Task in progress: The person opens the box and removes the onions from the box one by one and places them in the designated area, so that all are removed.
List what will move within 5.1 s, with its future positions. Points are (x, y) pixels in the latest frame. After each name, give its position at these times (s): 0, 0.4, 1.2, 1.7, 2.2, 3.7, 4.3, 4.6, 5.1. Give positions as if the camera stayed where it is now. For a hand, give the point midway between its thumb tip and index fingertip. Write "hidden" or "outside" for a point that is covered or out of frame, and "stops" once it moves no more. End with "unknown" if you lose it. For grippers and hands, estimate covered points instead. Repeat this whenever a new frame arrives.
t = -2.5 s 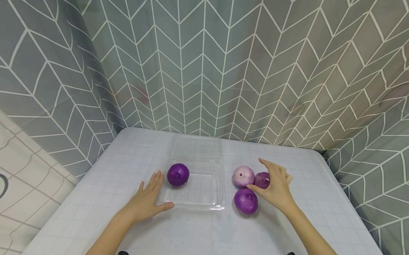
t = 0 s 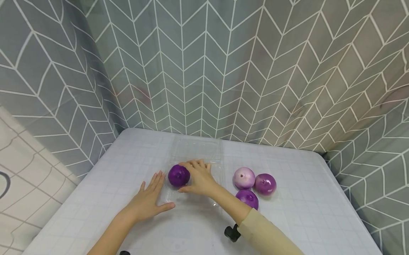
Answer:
dark purple onion: (179, 176) (178, 182) (181, 188) (186, 181) (209, 176) (261, 179) (270, 195) (274, 201) (272, 206)
right hand: (176, 179) (175, 183) (178, 190) (184, 183) (206, 178) (260, 183) (270, 198) (273, 203) (271, 209)

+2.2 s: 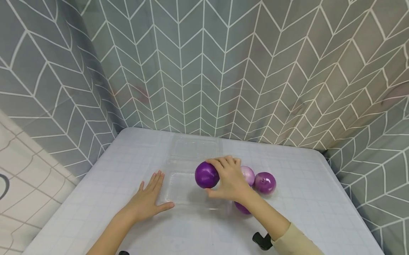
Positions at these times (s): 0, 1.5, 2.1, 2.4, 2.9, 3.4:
dark purple onion: (207, 175) (260, 178) (269, 194) (273, 200) (271, 205) (271, 204)
right hand: (204, 177) (259, 182) (269, 197) (272, 202) (270, 208) (270, 208)

